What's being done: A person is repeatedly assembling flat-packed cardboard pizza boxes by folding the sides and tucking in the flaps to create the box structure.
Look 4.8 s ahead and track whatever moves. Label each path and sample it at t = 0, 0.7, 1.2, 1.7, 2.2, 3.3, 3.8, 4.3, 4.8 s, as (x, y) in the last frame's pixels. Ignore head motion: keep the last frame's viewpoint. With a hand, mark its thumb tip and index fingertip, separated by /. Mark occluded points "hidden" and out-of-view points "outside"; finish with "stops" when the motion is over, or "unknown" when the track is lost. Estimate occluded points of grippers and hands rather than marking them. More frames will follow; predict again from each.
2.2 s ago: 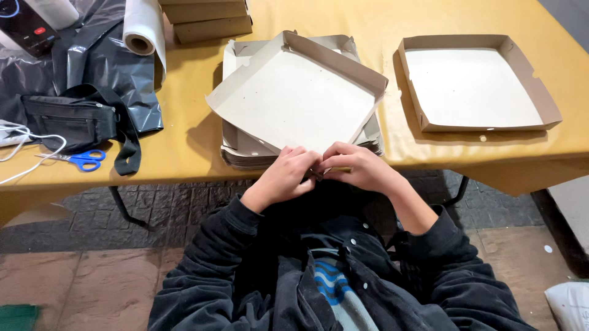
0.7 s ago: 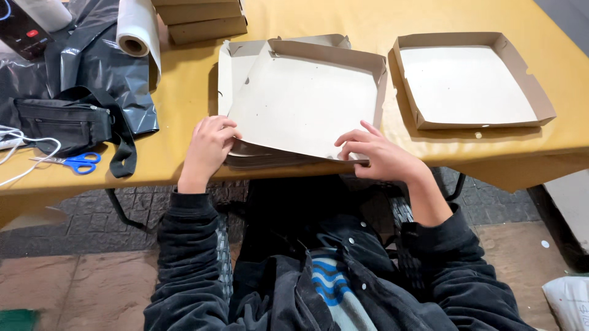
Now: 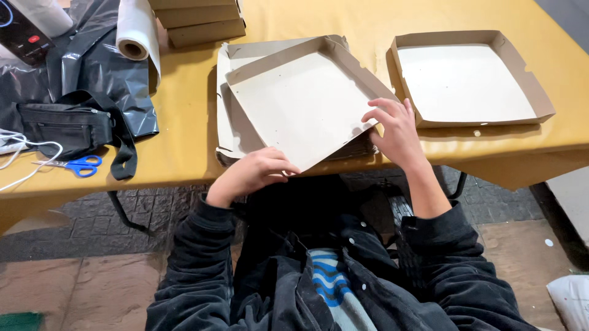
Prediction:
brown cardboard pizza box tray: (308, 103) (312, 98) (314, 98) (312, 99) (307, 103) (312, 100) (308, 101) (308, 95) (307, 85)
left hand: (289, 180)/(296, 175) (301, 166)/(302, 163) (300, 160)/(305, 163) (299, 160)/(300, 150) (255, 146)/(250, 143) (305, 175)/(309, 167) (305, 175)/(302, 165) (314, 181)/(315, 150) (308, 165)/(305, 159)
right hand: (370, 133)/(364, 122) (306, 174)/(303, 165) (308, 167)/(305, 161) (306, 180)/(307, 157) (346, 164)/(345, 157) (313, 174)/(310, 164) (309, 179)/(308, 174) (307, 170)/(306, 163) (330, 150)/(327, 137)

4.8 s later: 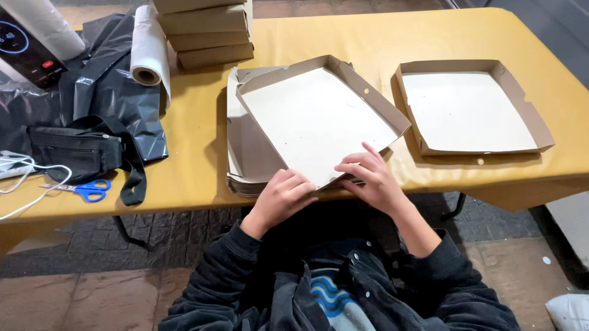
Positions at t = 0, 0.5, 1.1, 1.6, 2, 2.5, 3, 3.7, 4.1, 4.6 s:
brown cardboard pizza box tray: (320, 120) (333, 107) (452, 94) (494, 87) (490, 93) (484, 92) (479, 90) (469, 97) stops
brown cardboard pizza box tray: (250, 149) (250, 149) (250, 149) (250, 149) (250, 149) (250, 149) (250, 149) (250, 149) (296, 122) (295, 116)
left hand: (318, 195)/(316, 189) (327, 192)/(325, 187) (408, 163)/(400, 156) (440, 150)/(439, 140) (438, 145)/(436, 137) (436, 142)/(433, 136) (434, 160)/(437, 138) (331, 171)/(330, 156) (298, 178)/(299, 172) (295, 160)/(292, 161)
right hand: (340, 180)/(338, 168) (385, 152)/(386, 151) (488, 150)/(488, 149) (526, 142)/(525, 138) (519, 141)/(516, 138) (508, 140)/(501, 140) (508, 143)/(504, 127) (400, 138)/(394, 128) (377, 150)/(373, 144) (376, 148)/(372, 141)

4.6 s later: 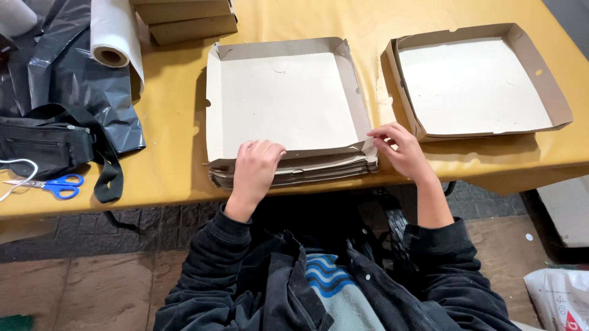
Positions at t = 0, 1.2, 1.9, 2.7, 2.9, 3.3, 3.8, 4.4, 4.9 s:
left hand: (286, 153)/(282, 154) (284, 160)/(280, 159) (233, 169)/(235, 167) (290, 180)/(292, 180) (295, 176)/(293, 175) (304, 177)/(302, 168) (299, 181)/(309, 162) (279, 167)/(284, 159) (224, 150)/(231, 148)
right hand: (373, 140)/(369, 132) (358, 140)/(360, 137) (363, 137)/(364, 136) (347, 148)/(348, 132) (331, 166)/(327, 155) (308, 182)/(305, 178) (302, 178)/(300, 173) (302, 179)/(306, 167) (331, 177)/(334, 172)

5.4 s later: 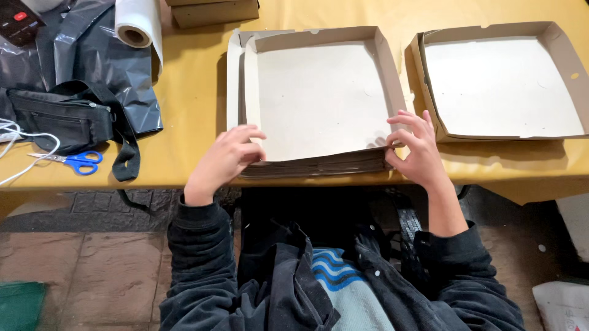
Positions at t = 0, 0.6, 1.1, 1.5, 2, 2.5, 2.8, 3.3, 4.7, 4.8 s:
left hand: (261, 159)/(258, 163) (311, 174)/(315, 172) (306, 170)/(319, 165) (303, 166)/(325, 156) (295, 160)/(317, 148) (257, 139)/(264, 137) (260, 147)/(262, 149) (310, 188)/(315, 185) (325, 179)/(319, 172) (327, 180)/(322, 172)
right hand: (389, 150)/(390, 145) (346, 160)/(341, 147) (316, 171)/(314, 167) (314, 167)/(313, 164) (318, 175)/(321, 164) (352, 177)/(354, 174) (380, 168)/(382, 164) (404, 138)/(407, 123) (330, 185)/(327, 182) (329, 185)/(327, 181)

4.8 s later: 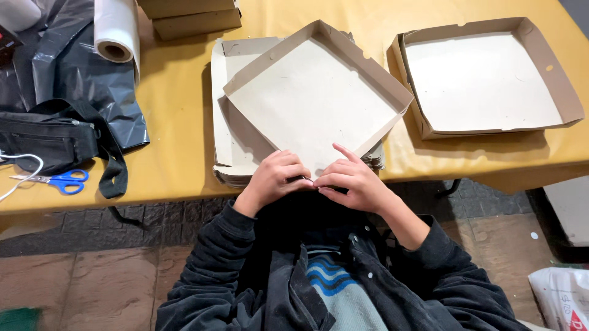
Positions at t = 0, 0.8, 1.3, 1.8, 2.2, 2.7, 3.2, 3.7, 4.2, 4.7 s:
brown cardboard pizza box tray: (317, 101) (317, 94) (332, 89) (389, 72) (468, 67) (495, 70) (495, 69) (490, 71) (485, 74) (485, 74)
left hand: (316, 185)/(311, 177) (317, 179)/(311, 174) (339, 180)/(334, 179) (380, 172)/(381, 169) (431, 140)/(441, 140) (447, 118)/(459, 119) (447, 117)/(455, 120) (456, 128)/(469, 122) (419, 148)/(427, 135) (325, 165)/(326, 154)
right hand: (318, 189)/(316, 185) (327, 172)/(326, 159) (397, 140)/(401, 129) (450, 134)/(452, 134) (508, 127)/(516, 127) (544, 122)/(540, 116) (544, 115)/(542, 111) (536, 120)/(533, 112) (484, 115)/(483, 109) (396, 131)/(391, 125)

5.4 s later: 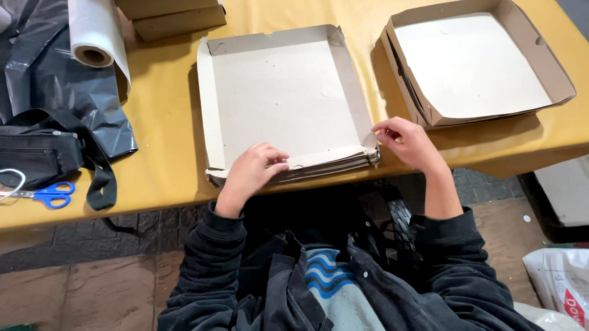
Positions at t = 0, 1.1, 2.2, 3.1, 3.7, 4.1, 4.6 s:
left hand: (286, 167)/(289, 160) (288, 157)/(302, 142) (295, 156)/(297, 149) (282, 163)/(283, 158) (253, 188)/(258, 170) (255, 187)/(254, 189) (276, 186)/(276, 185)
right hand: (379, 137)/(375, 129) (374, 139)/(370, 131) (368, 131)/(368, 122) (368, 142)/(371, 135) (366, 142)/(365, 139) (379, 137)/(378, 131) (345, 142)/(343, 124)

